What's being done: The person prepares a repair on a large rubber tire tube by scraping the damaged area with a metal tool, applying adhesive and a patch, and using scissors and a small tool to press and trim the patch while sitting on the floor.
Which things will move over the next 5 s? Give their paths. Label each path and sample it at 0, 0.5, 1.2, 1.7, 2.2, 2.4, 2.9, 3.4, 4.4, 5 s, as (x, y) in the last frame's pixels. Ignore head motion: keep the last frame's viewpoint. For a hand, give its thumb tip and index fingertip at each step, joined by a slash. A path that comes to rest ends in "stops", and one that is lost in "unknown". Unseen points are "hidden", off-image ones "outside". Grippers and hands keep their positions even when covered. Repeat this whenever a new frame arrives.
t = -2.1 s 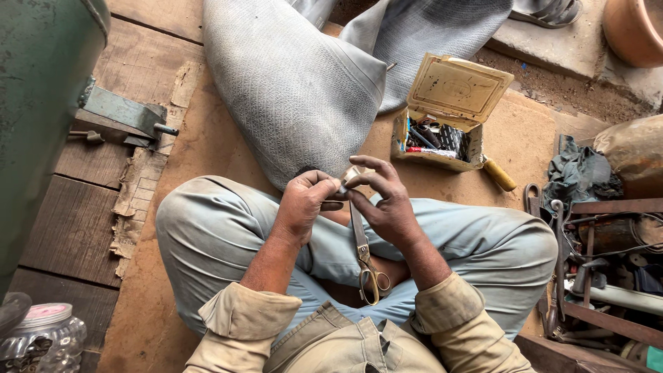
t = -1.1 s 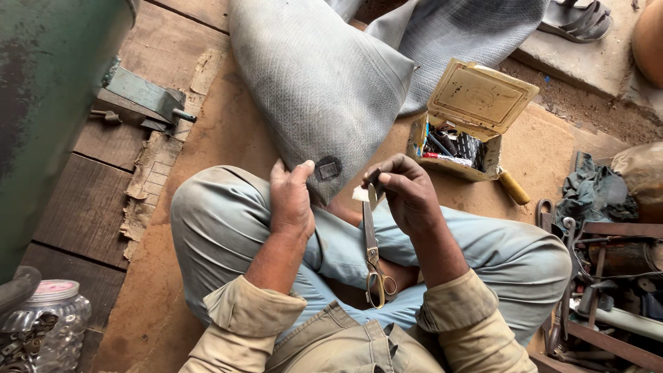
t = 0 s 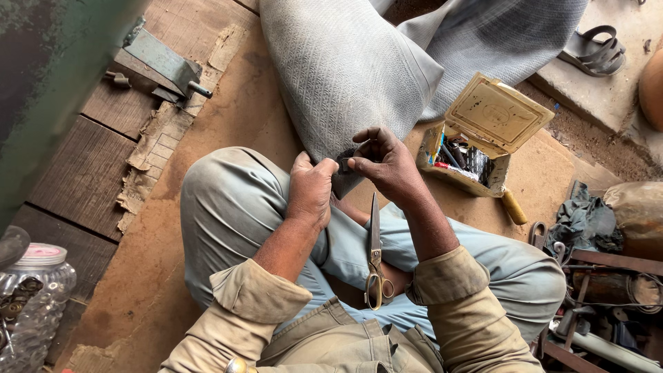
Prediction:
right hand: (351, 163)/(355, 141) (349, 162)/(354, 140) (348, 162)/(353, 138) (349, 162)/(353, 137) (347, 163)/(352, 137) (346, 163)/(353, 139) (358, 164)/(361, 145) (356, 166)/(359, 146) (364, 169)/(368, 159) (366, 156)/(370, 156)

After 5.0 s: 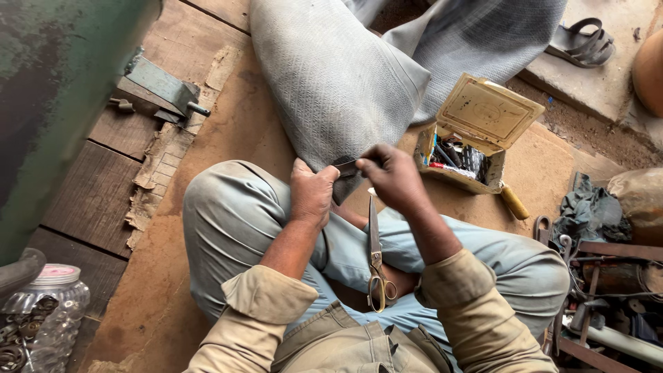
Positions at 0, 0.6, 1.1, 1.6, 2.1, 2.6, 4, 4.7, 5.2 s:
black rubber strip with white backing: (358, 166) (360, 167) (362, 166) (364, 171) (364, 177) (372, 180) (369, 172) stops
left hand: (335, 171)/(323, 161) (337, 166)/(326, 155) (339, 168)/(328, 153) (342, 169)/(330, 155) (341, 168)/(330, 155) (343, 168)/(330, 153) (344, 171)/(331, 148) (352, 167)/(337, 143) (360, 170)/(342, 141)

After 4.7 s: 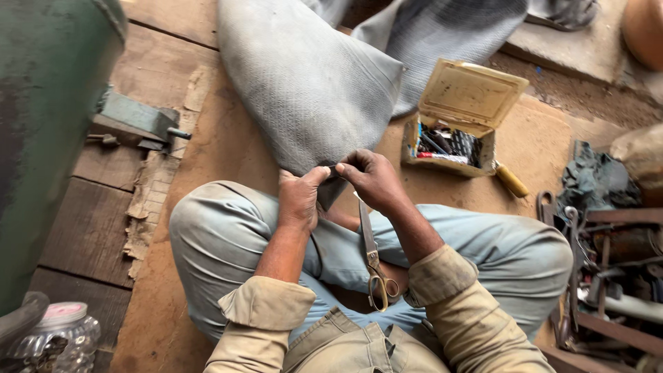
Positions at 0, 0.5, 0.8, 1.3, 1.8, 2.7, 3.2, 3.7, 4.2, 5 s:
large scissors with brass handles: (373, 259) (373, 259) (373, 259) (373, 259) (373, 259) (423, 264) (418, 261) (354, 215) (343, 207) (348, 214)
black rubber strip with white backing: (346, 172) (350, 169) (353, 169) (349, 171) (363, 156) (353, 150) (363, 156) stops
left hand: (325, 170)/(309, 149) (334, 173)/(314, 146) (331, 172)/(312, 145) (323, 165)/(325, 139) (336, 171)/(346, 158) (328, 168)/(336, 158) (339, 170)/(345, 160) (339, 169)/(347, 165) (336, 168)/(346, 165) (334, 164)/(346, 164)
right hand: (339, 169)/(342, 170) (344, 167)/(347, 168) (346, 169)/(347, 167) (348, 173)/(349, 159) (384, 239)/(390, 233) (434, 265)/(429, 257) (417, 297)/(436, 286) (331, 251)/(369, 230) (319, 241)/(357, 232) (330, 244)/(362, 240)

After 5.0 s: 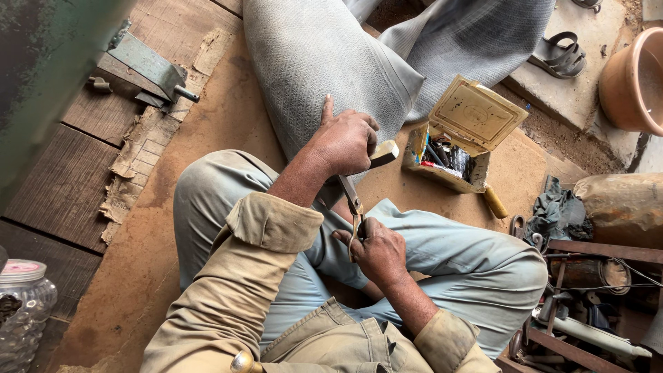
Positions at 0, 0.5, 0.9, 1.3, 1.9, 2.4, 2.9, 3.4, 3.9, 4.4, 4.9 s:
large scissors with brass handles: (356, 209) (359, 206) (357, 201) (356, 196) (368, 210) (377, 208) (377, 208) (397, 178) (410, 170) (414, 175) (386, 200)
black rubber strip with white backing: (383, 154) (385, 150) (384, 148) (382, 147) (385, 125) (468, 157) (441, 156) stops
large grey rubber tire tube: (335, 81) (335, 81) (335, 81) (335, 81) (335, 81) (335, 81) (335, 81) (349, 76) (351, 71) (352, 73) (344, 82)
left hand: (358, 157)/(370, 160) (359, 155)/(370, 158) (361, 155)/(370, 156) (364, 156)/(370, 155) (385, 141)/(378, 137) (380, 156)/(373, 139) (318, 143)/(269, 133) (333, 163)/(328, 143) (343, 159)/(337, 136) (342, 158)/(343, 146) (339, 168)/(336, 155)
right hand: (336, 236)/(366, 237) (335, 238)/(369, 233) (335, 229)/(367, 228) (333, 228)/(365, 219) (372, 232)/(381, 219) (462, 160)/(457, 158) (434, 160)/(443, 146) (378, 187)/(373, 173) (396, 168)/(388, 173) (376, 173)/(380, 173) (360, 184)/(365, 196)

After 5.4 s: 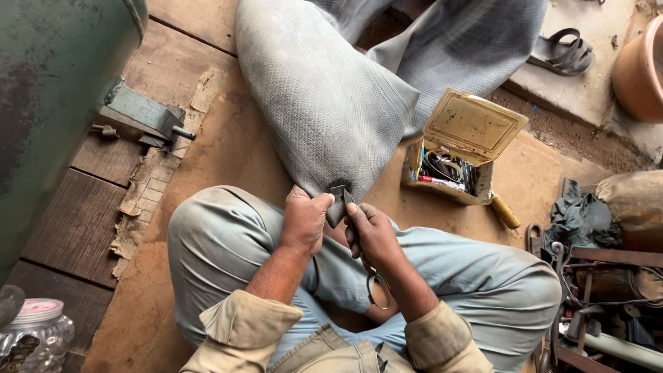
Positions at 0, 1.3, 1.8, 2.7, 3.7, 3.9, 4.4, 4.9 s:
large scissors with brass handles: (363, 240) (374, 228) (378, 230) (377, 223) (387, 218) (392, 218) stops
left hand: (331, 192)/(327, 184) (330, 193)/(326, 178) (331, 195)/(330, 189) (335, 200)/(337, 199) stops
right hand: (350, 201)/(348, 220) (359, 192)/(357, 211) (361, 190)/(358, 210) (349, 197)/(354, 213) (348, 192)/(360, 202) (356, 188)/(365, 198) (356, 187)/(364, 206) (365, 191)/(368, 208)

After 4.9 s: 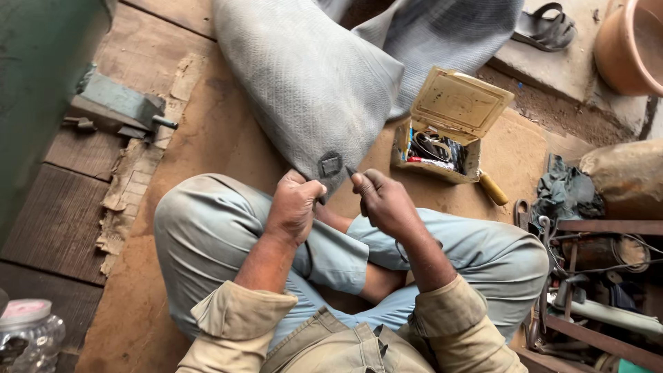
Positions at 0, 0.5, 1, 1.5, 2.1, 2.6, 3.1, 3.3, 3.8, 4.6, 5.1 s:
large scissors with brass handles: (385, 207) (386, 209) (375, 213) (377, 212) (381, 211) (384, 212) (375, 218) (385, 215) (383, 215) (373, 207) (372, 211)
right hand: (356, 176)/(360, 194) (347, 184)/(361, 192) (338, 186)/(352, 191) (337, 186)/(351, 191) (338, 184)/(353, 192) (346, 183)/(358, 197) (334, 192)/(346, 198) (347, 188)/(358, 202) (340, 188)/(353, 200) (335, 185)/(346, 188) (333, 184)/(344, 189)

